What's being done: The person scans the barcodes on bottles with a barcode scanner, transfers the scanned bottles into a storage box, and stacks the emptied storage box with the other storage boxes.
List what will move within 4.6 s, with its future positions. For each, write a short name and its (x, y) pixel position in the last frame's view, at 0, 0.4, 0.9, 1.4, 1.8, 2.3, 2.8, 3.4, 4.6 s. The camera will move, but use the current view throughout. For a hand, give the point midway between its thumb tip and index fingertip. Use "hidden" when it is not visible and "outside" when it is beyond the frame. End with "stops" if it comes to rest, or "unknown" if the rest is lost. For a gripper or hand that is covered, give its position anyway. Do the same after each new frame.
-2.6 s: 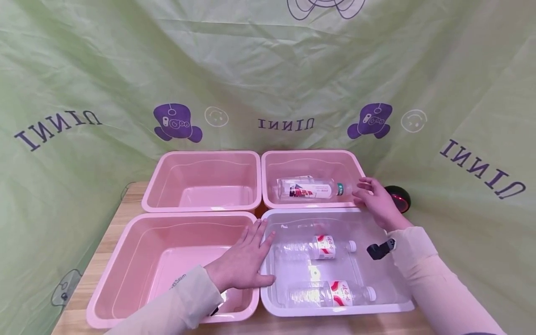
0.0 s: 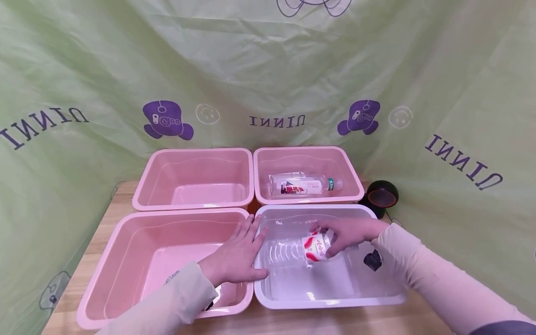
clear plastic bottle with white cap and red-white label: (303, 249) (303, 245) (307, 236) (300, 249) (292, 265) (300, 254) (307, 254) (322, 227) hidden
right hand: (320, 248) (320, 238) (329, 229) (308, 239) (298, 262) (306, 249) (312, 245) (336, 218) unknown

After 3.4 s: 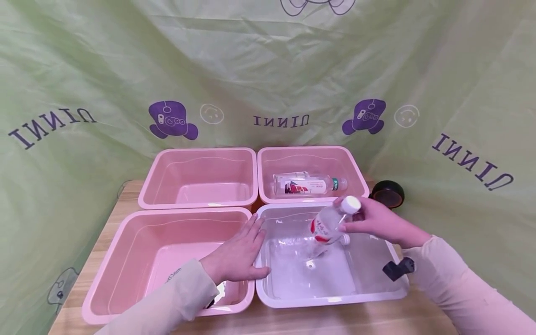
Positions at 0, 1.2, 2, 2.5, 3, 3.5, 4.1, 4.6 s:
clear plastic bottle with white cap and red-white label: (326, 227) hidden (418, 190) (403, 198) (395, 203) (396, 204) (402, 203) (400, 162)

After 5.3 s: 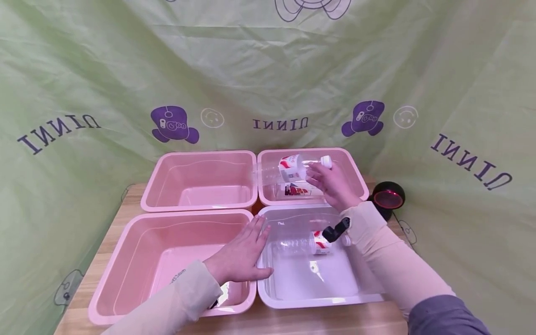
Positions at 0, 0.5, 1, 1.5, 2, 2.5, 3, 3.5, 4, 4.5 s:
clear plastic bottle with white cap and red-white label: (287, 169) (262, 174) (234, 190) (221, 195) stops
clear plastic bottle with white cap and red-white label: (310, 244) (310, 244) (310, 244) (310, 244) (310, 244) (312, 242) (312, 246) (306, 235) (290, 233) (286, 239)
right hand: (312, 164) (284, 166) (265, 176) (294, 191) (325, 222) (330, 244) (329, 250) (325, 228) (302, 227) (288, 234)

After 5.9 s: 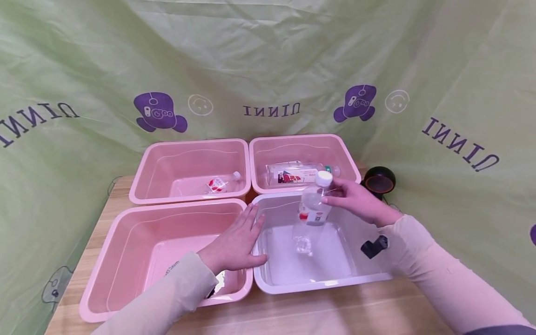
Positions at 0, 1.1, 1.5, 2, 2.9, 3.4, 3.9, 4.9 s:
clear plastic bottle with white cap and red-white label: (312, 212) (407, 169) (413, 178) (394, 191) (386, 192) (391, 180) (376, 148) (258, 159)
right hand: (322, 194) (440, 147) (438, 161) (415, 174) (399, 177) (411, 162) (397, 130) (280, 149)

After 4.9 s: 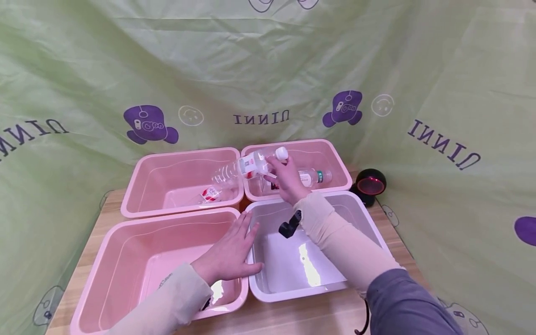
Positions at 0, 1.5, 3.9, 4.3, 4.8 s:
clear plastic bottle with white cap and red-white label: (249, 167) (197, 191) stops
white plastic storage box: (317, 246) (315, 246) (148, 206) (114, 250) (153, 261)
left hand: (260, 244) (259, 228) (10, 184) outside unknown
right hand: (271, 155) (368, 214) (270, 169) (238, 202) (243, 220)

